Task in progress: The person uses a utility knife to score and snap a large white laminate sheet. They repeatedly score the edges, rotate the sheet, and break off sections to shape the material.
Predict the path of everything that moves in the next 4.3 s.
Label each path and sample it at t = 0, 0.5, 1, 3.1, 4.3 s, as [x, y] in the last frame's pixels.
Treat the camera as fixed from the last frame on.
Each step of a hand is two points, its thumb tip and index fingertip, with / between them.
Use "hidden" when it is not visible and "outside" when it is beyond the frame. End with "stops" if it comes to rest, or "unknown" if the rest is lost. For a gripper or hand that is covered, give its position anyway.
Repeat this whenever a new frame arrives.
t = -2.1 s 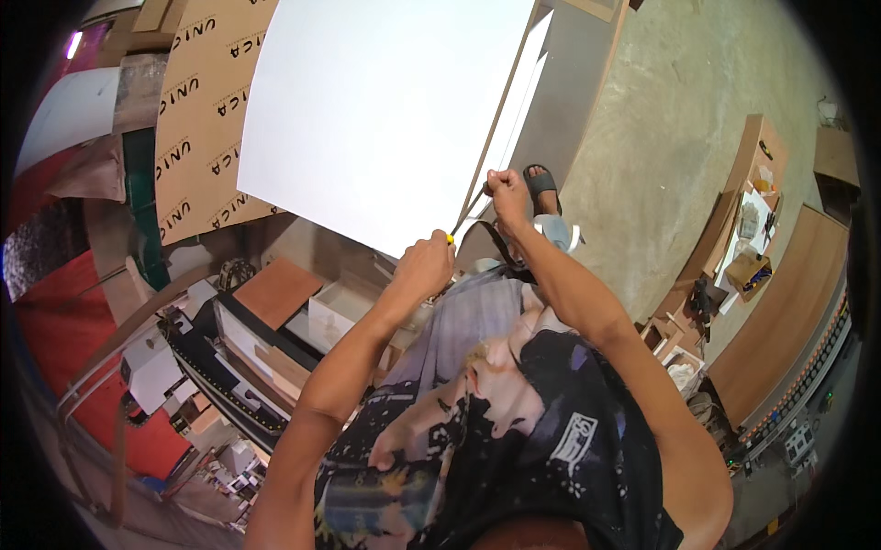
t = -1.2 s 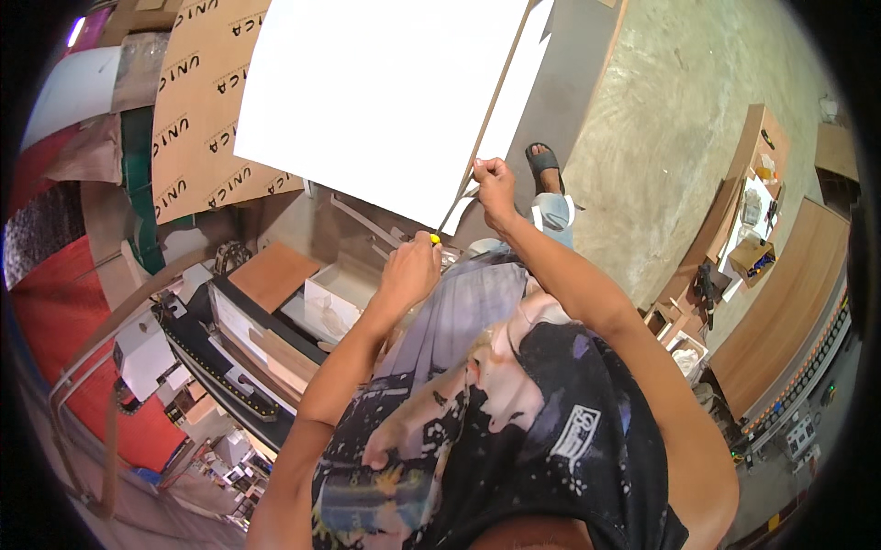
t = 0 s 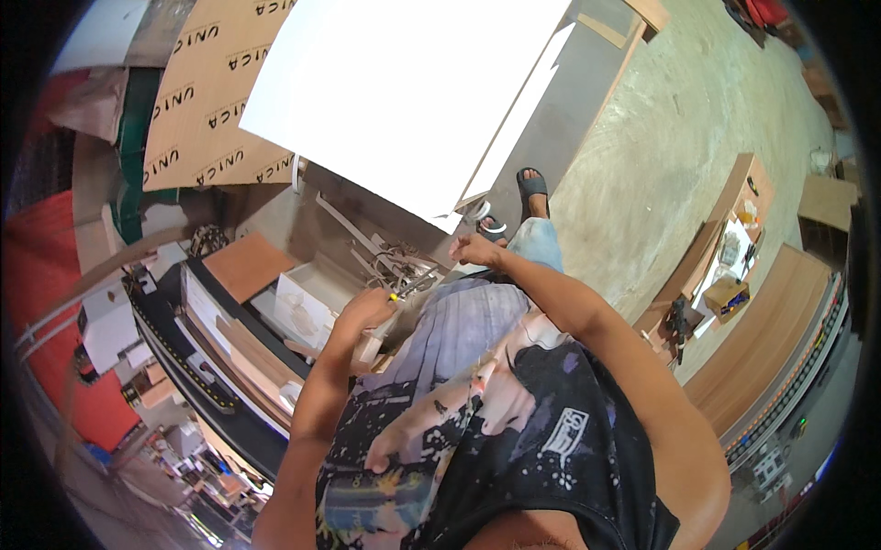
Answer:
metal file with yellow and black handle: [405, 290] [404, 336] [440, 321] outside outside
left hand: [396, 304]/[386, 304] [412, 345]/[414, 352] [451, 326]/[454, 334] outside/[471, 8] outside
right hand: [451, 251]/[453, 251] [602, 222]/[602, 225] [568, 147]/[569, 147] unknown

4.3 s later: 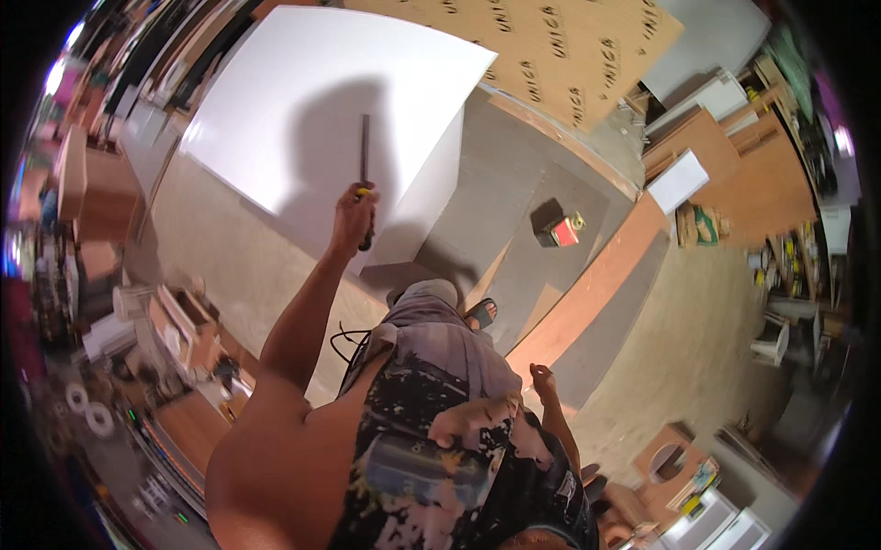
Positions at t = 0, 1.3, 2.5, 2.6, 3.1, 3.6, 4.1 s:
metal file with yellow and black handle: [365, 176] [312, 268] [322, 253] [321, 253] [325, 261] [336, 264] [342, 268]
left hand: [369, 198]/[365, 195] [331, 273]/[326, 274] [344, 252]/[336, 261] [342, 251]/[335, 261] [345, 258]/[338, 266] [358, 261]/[349, 270] [357, 266]/[348, 276]
right hand: [523, 363]/[526, 364] [287, 231]/[277, 246] [291, 251]/[302, 233] [292, 252]/[302, 232] [291, 261]/[311, 235] [293, 266]/[313, 242] [303, 269]/[320, 247]

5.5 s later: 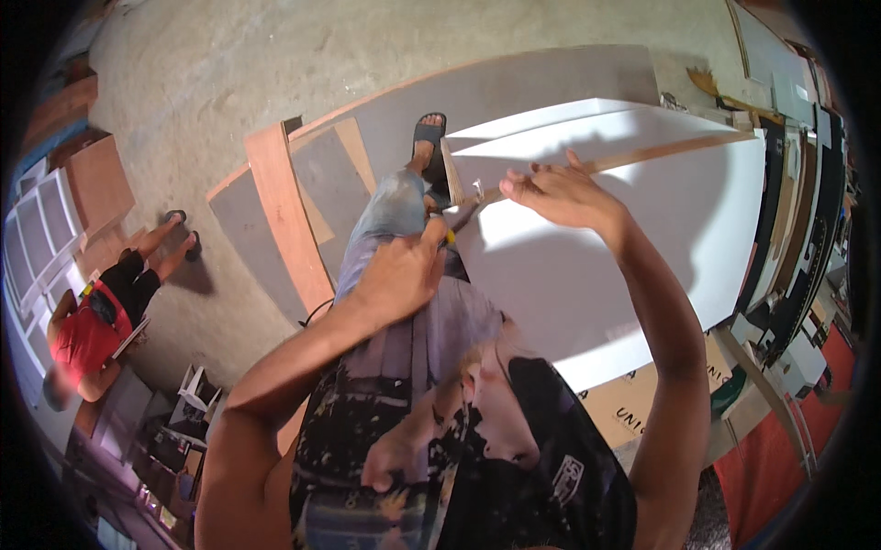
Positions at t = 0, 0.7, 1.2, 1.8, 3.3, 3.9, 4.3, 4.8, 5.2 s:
metal file with yellow and black handle: [457, 225] [445, 242] [437, 240] [273, 231] [554, 317] [519, 370] [522, 359] [518, 355] [515, 347]
left hand: [443, 257]/[445, 233] [425, 262]/[423, 241] [416, 259]/[413, 239] [275, 221]/[276, 236] [519, 315]/[536, 305] [516, 366]/[525, 361] [520, 363]/[528, 349] [516, 361]/[526, 344] [510, 354]/[516, 335]
right hand: [504, 182]/[520, 186] [483, 178]/[507, 198] [473, 174]/[496, 187] [440, 217]/[447, 202] [519, 353]/[512, 347] [516, 356]/[514, 351] [518, 370]/[513, 357] [519, 366]/[516, 352] [514, 360]/[512, 344]

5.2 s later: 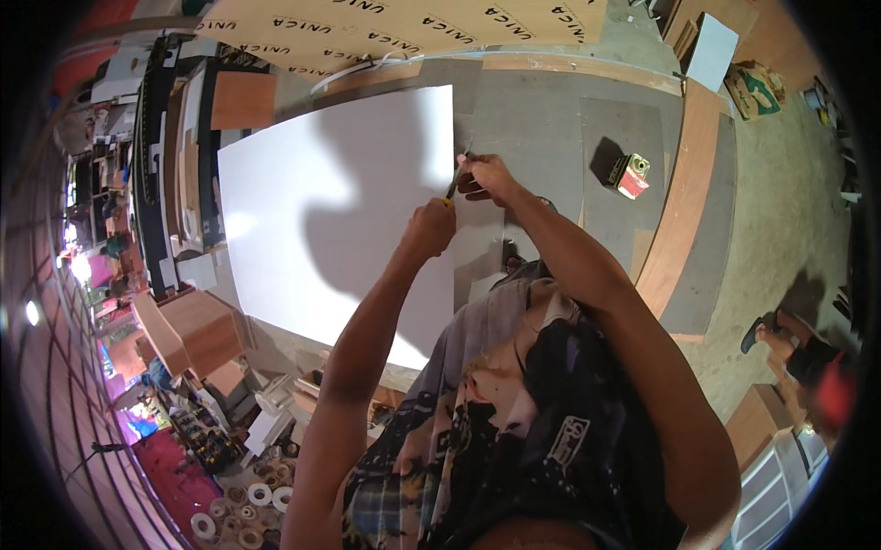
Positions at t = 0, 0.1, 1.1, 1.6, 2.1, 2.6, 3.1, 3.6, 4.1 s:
metal file with yellow and black handle: [452, 190] [450, 189] [443, 223] [448, 225] [448, 236] [446, 257] [445, 273] [453, 272] [453, 289]
thin curled laminate offcut strip: hidden hidden [466, 216] [472, 222] [472, 229] [472, 248] [475, 256] [483, 258] [484, 268]
left hand: [452, 205]/[444, 219] [451, 206]/[444, 220] [441, 240]/[434, 255] [445, 243]/[437, 258] [446, 255]/[438, 265] [447, 282]/[437, 288] [444, 294]/[436, 304] [451, 291]/[441, 296] [448, 314]/[439, 320]
right hand: [458, 157]/[460, 168] [458, 155]/[462, 163] [458, 166]/[462, 169] [462, 171]/[466, 176] [465, 183]/[468, 186] [463, 201]/[469, 206] [460, 213]/[465, 218] [468, 215]/[471, 220] [464, 237]/[468, 242]

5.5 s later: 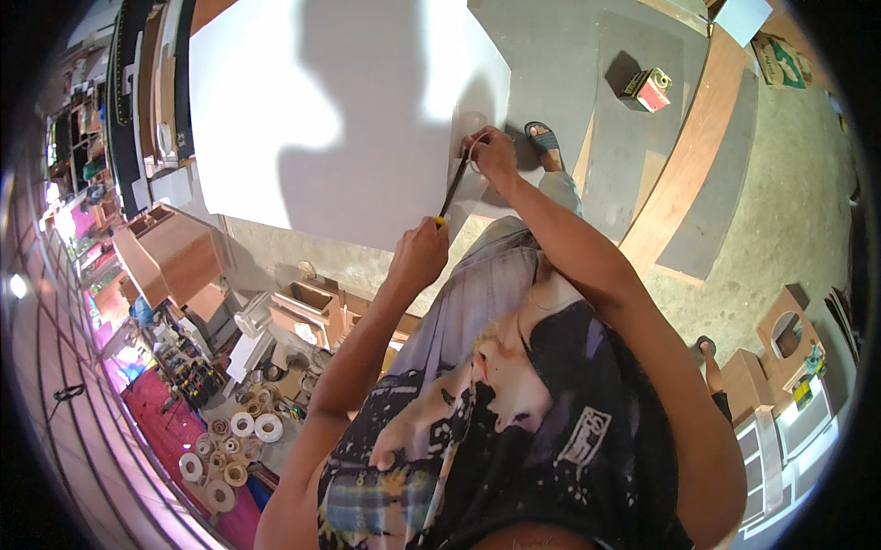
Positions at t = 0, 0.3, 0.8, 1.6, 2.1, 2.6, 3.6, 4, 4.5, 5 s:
metal file with yellow and black handle: [447, 203] [439, 224] [437, 241] [441, 247] [435, 253] [417, 271] [354, 168] [372, 164] [378, 149] [479, 109]
thin curled laminate offcut strip: [474, 154] [466, 192] [460, 210] [468, 224] [462, 224] [490, 232] hidden hidden hidden hidden
left hand: [444, 228]/[433, 236] [436, 247]/[426, 256] [436, 261]/[424, 270] [438, 269]/[428, 275] [435, 275]/[424, 281] [414, 295]/[411, 306] [372, 154]/[382, 156] [391, 147]/[399, 173] [392, 133]/[397, 157] [463, 72]/[497, 94]
right hand: [467, 145]/[473, 151] [462, 155]/[468, 161] [460, 171]/[465, 176] [464, 181]/[468, 186] [460, 184]/[463, 188] [495, 174]/[488, 186] unknown

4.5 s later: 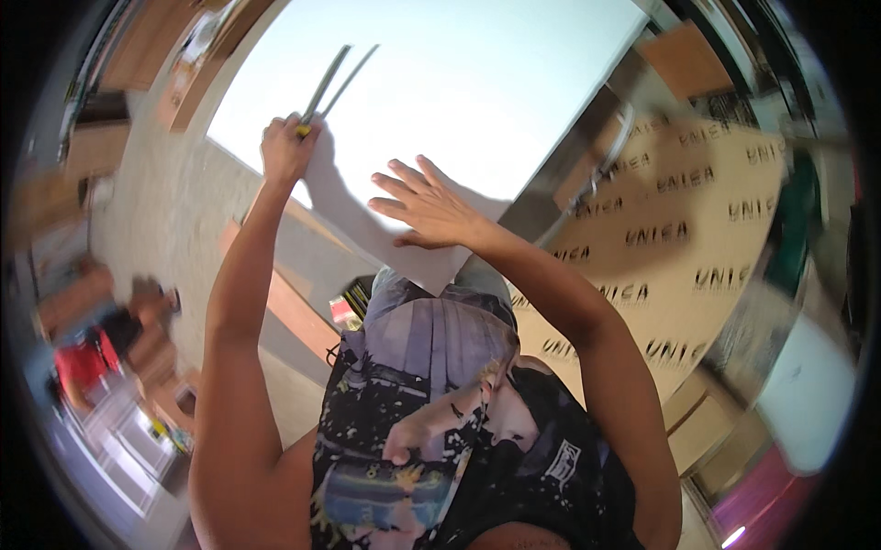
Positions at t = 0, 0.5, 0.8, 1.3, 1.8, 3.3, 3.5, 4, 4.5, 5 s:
metal file with yellow and black handle: [312, 107] [267, 224] [352, 319] [326, 233] [325, 217] [341, 235] [332, 246] [337, 256] [350, 250] [359, 253]
left hand: [317, 127]/[299, 121] [293, 226]/[279, 237] [369, 317]/[363, 314] [344, 247]/[334, 235] [343, 228]/[331, 222] [377, 242]/[350, 242] [365, 246]/[337, 248] [365, 257]/[345, 257] [379, 256]/[362, 251] [390, 261]/[374, 253]
right hand: [395, 237]/[372, 200] [392, 227]/[369, 196] [365, 198]/[336, 175] [293, 201]/[286, 204] [288, 206]/[297, 187] [301, 241]/[322, 195] [300, 243]/[322, 196] [307, 251]/[329, 203] [327, 247]/[332, 201] [329, 253]/[342, 201]

